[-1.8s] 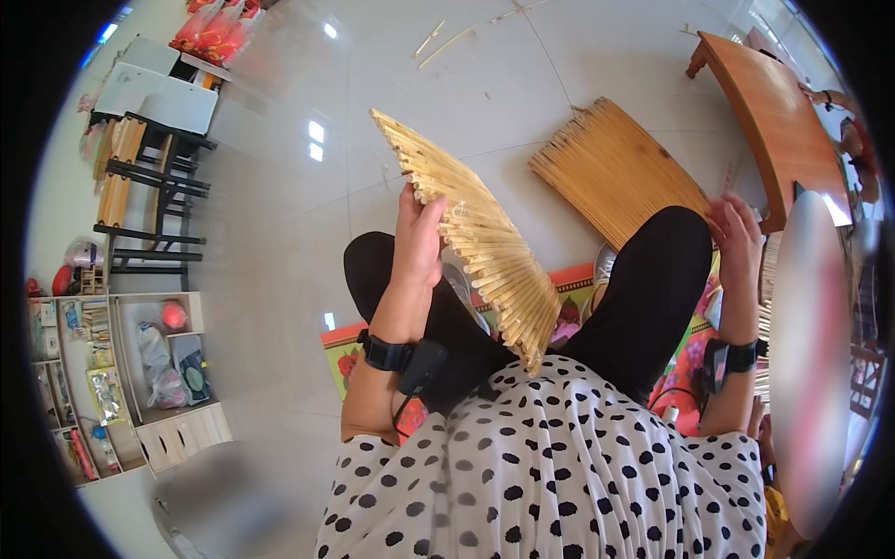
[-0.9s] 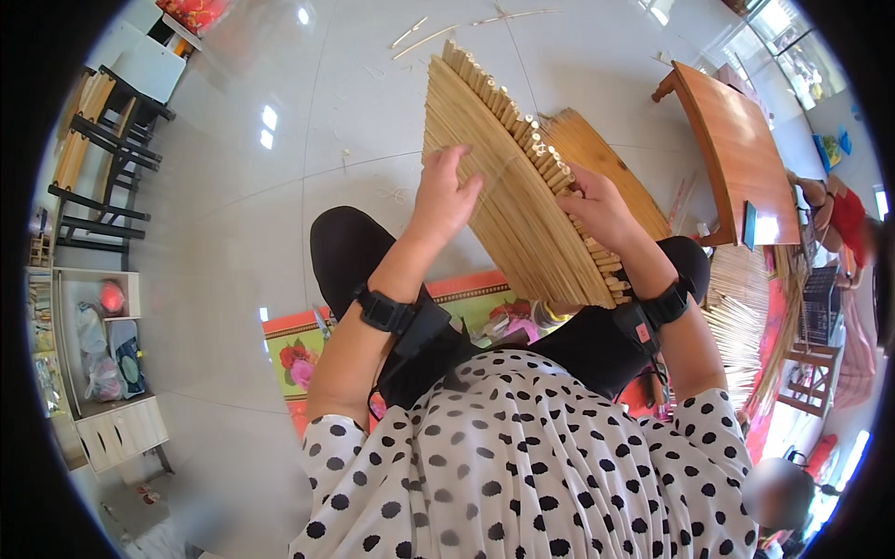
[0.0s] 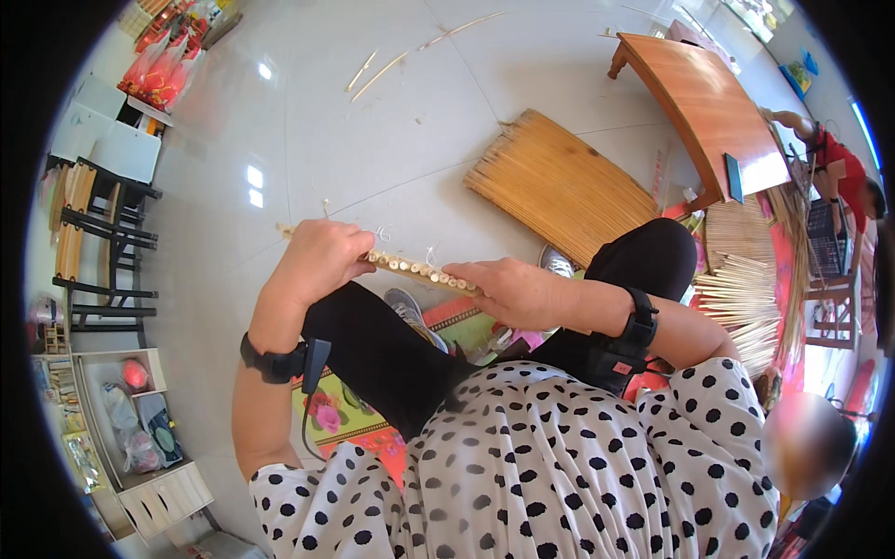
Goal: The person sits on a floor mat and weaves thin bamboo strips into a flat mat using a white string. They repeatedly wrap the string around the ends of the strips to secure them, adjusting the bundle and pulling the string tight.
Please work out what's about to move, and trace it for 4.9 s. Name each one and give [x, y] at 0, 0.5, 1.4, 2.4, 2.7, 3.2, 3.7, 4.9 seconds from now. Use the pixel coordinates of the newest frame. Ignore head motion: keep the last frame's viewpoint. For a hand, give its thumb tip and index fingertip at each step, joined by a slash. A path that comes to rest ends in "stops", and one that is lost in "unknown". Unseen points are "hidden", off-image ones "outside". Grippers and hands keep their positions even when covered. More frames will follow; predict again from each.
pale bamboo stick mat: [413, 270] [434, 193] [534, 168] [497, 199] [491, 195] [502, 187] [498, 197] [499, 200]
white string with needle: [385, 242] hidden hidden [505, 255] [503, 259] [487, 259] [473, 253] [516, 263]
left hand: [366, 266]/[357, 252] [365, 233]/[359, 235] [507, 307]/[488, 246] [489, 267]/[489, 254] [502, 260]/[500, 254] [488, 255]/[489, 259] [422, 238]/[430, 238] [507, 270]/[505, 264]
right hand: [480, 304]/[451, 274] [494, 270]/[483, 252] [523, 206]/[529, 208] [522, 236]/[538, 233] [513, 238]/[532, 235] [512, 251]/[527, 224] [521, 254]/[534, 230] [527, 259]/[536, 222]

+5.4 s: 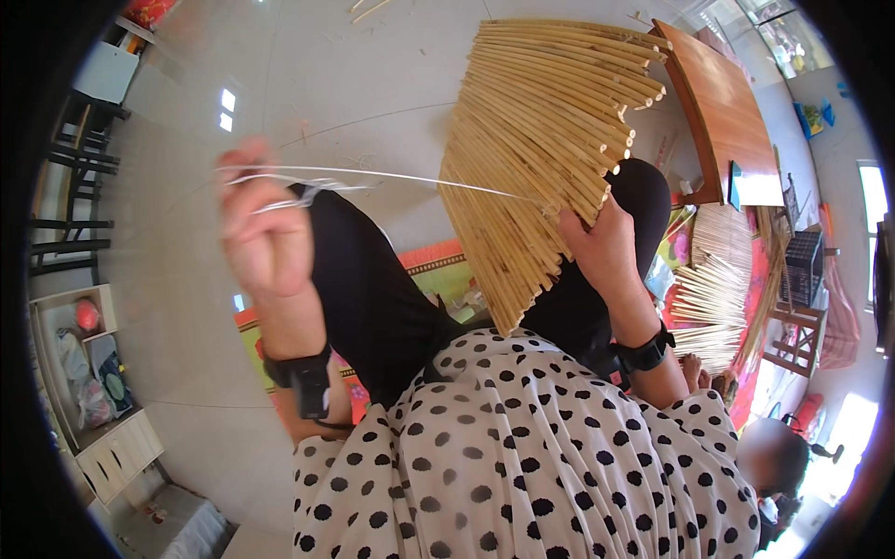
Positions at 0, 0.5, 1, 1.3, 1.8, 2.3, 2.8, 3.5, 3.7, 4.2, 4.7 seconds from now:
white string with needle: [371, 175] [383, 185] [537, 212] [534, 213] [547, 224] [551, 234] [557, 226] [554, 227] [552, 227] [541, 224] [529, 206]
left hand: [219, 189]/[223, 162] [234, 173]/[227, 143] [520, 209]/[532, 221] [510, 198]/[513, 186] [544, 232]/[538, 237] [536, 255]/[538, 260] [549, 233]/[545, 239] [548, 234]/[544, 236] [551, 233]/[547, 248] [533, 202]/[542, 223] [511, 178]/[525, 200]
right hand: [565, 207]/[573, 182] [563, 202]/[574, 178] [562, 208]/[571, 177] [561, 216]/[572, 179] [565, 220]/[578, 182] [571, 218]/[583, 186] [569, 222]/[582, 187] [571, 222]/[582, 196] [572, 223]/[580, 195] [567, 222]/[573, 203] [568, 221]/[574, 203]

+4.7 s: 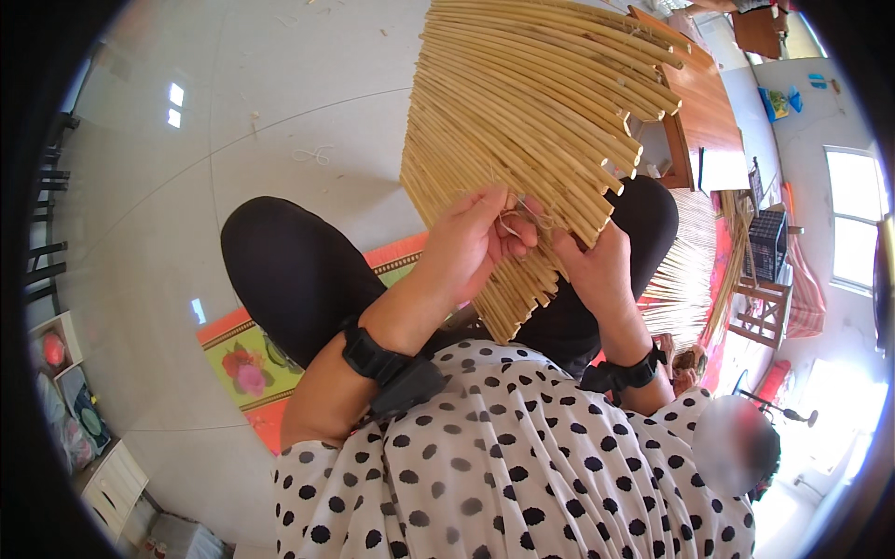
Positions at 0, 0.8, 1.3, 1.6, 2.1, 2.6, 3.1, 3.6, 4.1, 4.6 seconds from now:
pale bamboo stick mat: [517, 140] [516, 142] [514, 140] [513, 141] [512, 142] [511, 142] [506, 138] [487, 135] [383, 156] [392, 171]
white string with needle: [519, 215] [516, 216] [525, 223] [525, 225] [525, 227] [525, 227] [527, 230] [489, 236] hidden hidden
left hand: [497, 183]/[513, 208] [472, 184]/[486, 175] [506, 225]/[501, 222] [504, 238]/[501, 233] [503, 239]/[500, 233] [500, 240]/[496, 237] [503, 237]/[499, 237] [462, 247]/[468, 239] [372, 279]/[369, 277] [355, 294]/[356, 286]
right hand: [557, 228]/[561, 206] [554, 233]/[558, 211] [548, 236]/[556, 212] [546, 236]/[554, 211] [546, 237]/[554, 210] [546, 237]/[554, 210] [540, 241]/[548, 214] [509, 250]/[520, 218] [456, 303]/[459, 244] [465, 314]/[461, 253]

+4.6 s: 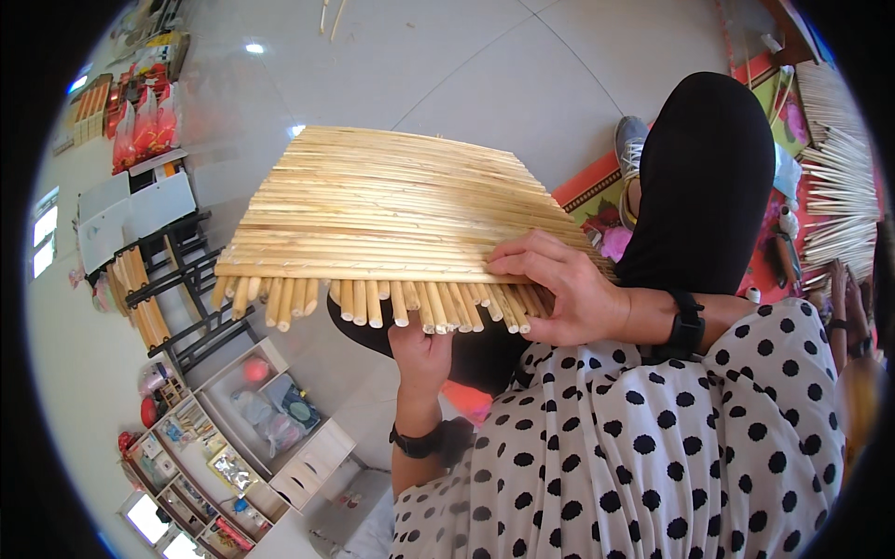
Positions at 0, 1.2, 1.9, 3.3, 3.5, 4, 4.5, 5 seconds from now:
pale bamboo stick mat: [406, 221] [400, 206] [392, 204] [421, 180] [422, 166] [445, 143] [435, 211] [432, 212]
left hand: [441, 308]/[442, 300] [445, 301]/[432, 276] [446, 290]/[435, 266] [437, 251]/[401, 225] [432, 231]/[390, 209] [365, 257]/[266, 260] [321, 250]/[324, 217] [319, 255]/[312, 250]
right hand: [526, 318]/[498, 268] [527, 316]/[494, 262] [522, 316]/[490, 259] [490, 291]/[452, 237] [494, 286]/[459, 231] [506, 267]/[489, 205] [493, 281]/[472, 240] [490, 233]/[480, 221]

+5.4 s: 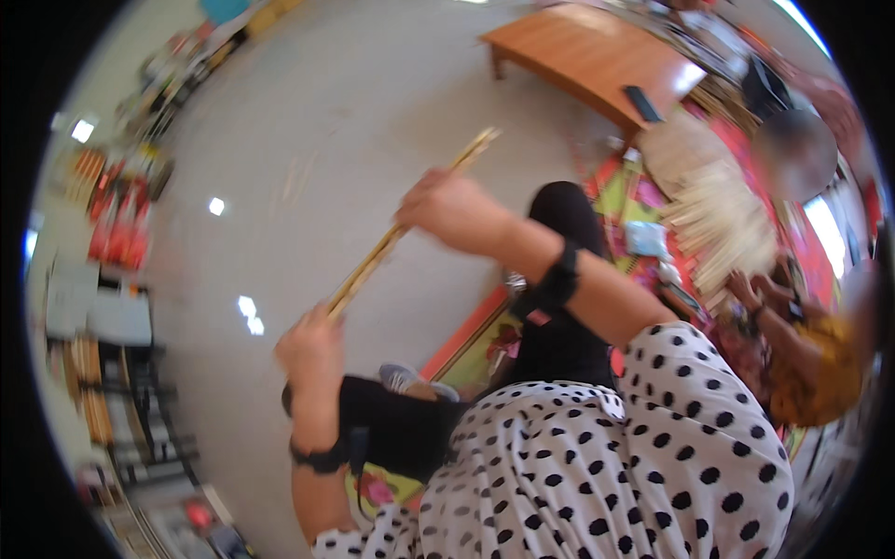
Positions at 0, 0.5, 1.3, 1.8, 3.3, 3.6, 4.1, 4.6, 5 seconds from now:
pale bamboo stick mat: [392, 240] [397, 230] [406, 231] [373, 259] [345, 275] [343, 271] [355, 261] [345, 272] [353, 269]
white string with needle: hidden hidden [428, 272] [415, 300] [352, 321] [383, 312] [332, 374] [408, 298] [307, 318]
left hand: [333, 322]/[324, 308] [388, 303]/[374, 300] [499, 346]/[450, 296] [401, 313]/[407, 315] [333, 331]/[331, 325] [363, 324]/[371, 325] [216, 502]/[209, 499] [412, 305]/[414, 306] [272, 344]/[274, 331]
right hand: [418, 225]/[408, 225] [390, 180]/[374, 165] [440, 275]/[450, 237] [432, 291]/[429, 261] [410, 284]/[410, 260] [415, 279]/[414, 254] [417, 268]/[413, 242] [423, 291]/[422, 266] [420, 280]/[421, 252]

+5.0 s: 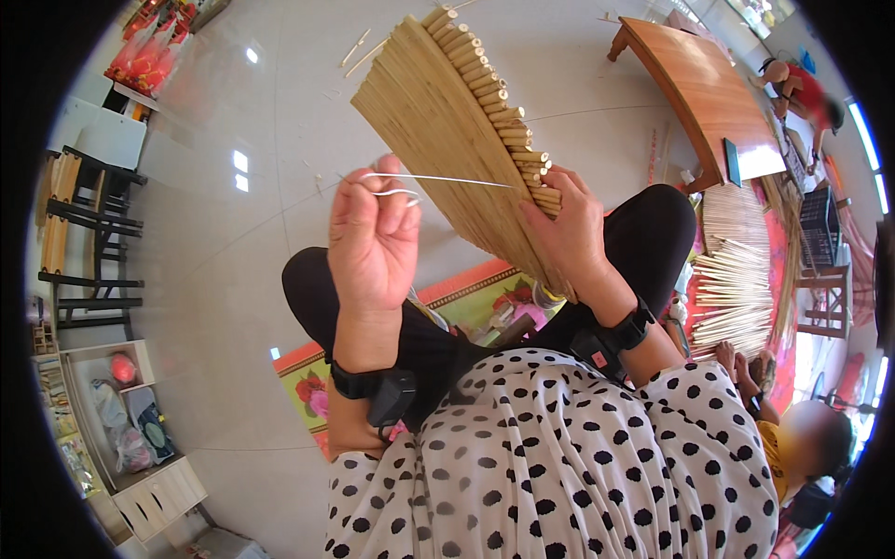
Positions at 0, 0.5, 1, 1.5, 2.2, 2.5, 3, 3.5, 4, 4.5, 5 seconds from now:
white string with needle: [420, 179] [358, 226] [354, 198] [498, 200] [523, 198] [524, 199] [523, 199] [515, 203] [514, 198] [516, 198] hidden
left hand: [352, 190]/[366, 174] [211, 270]/[229, 267] [219, 247]/[232, 226] [485, 211]/[485, 208] [514, 211]/[506, 211] [512, 212]/[505, 212] [514, 210]/[506, 210] [504, 216]/[500, 213] stops
right hand: [528, 203]/[542, 176] [534, 179]/[550, 159] [537, 186]/[551, 164] [534, 201]/[549, 181] [537, 201]/[554, 183] [538, 201]/[554, 183] [535, 202]/[554, 183] [530, 204]/[545, 186] stops

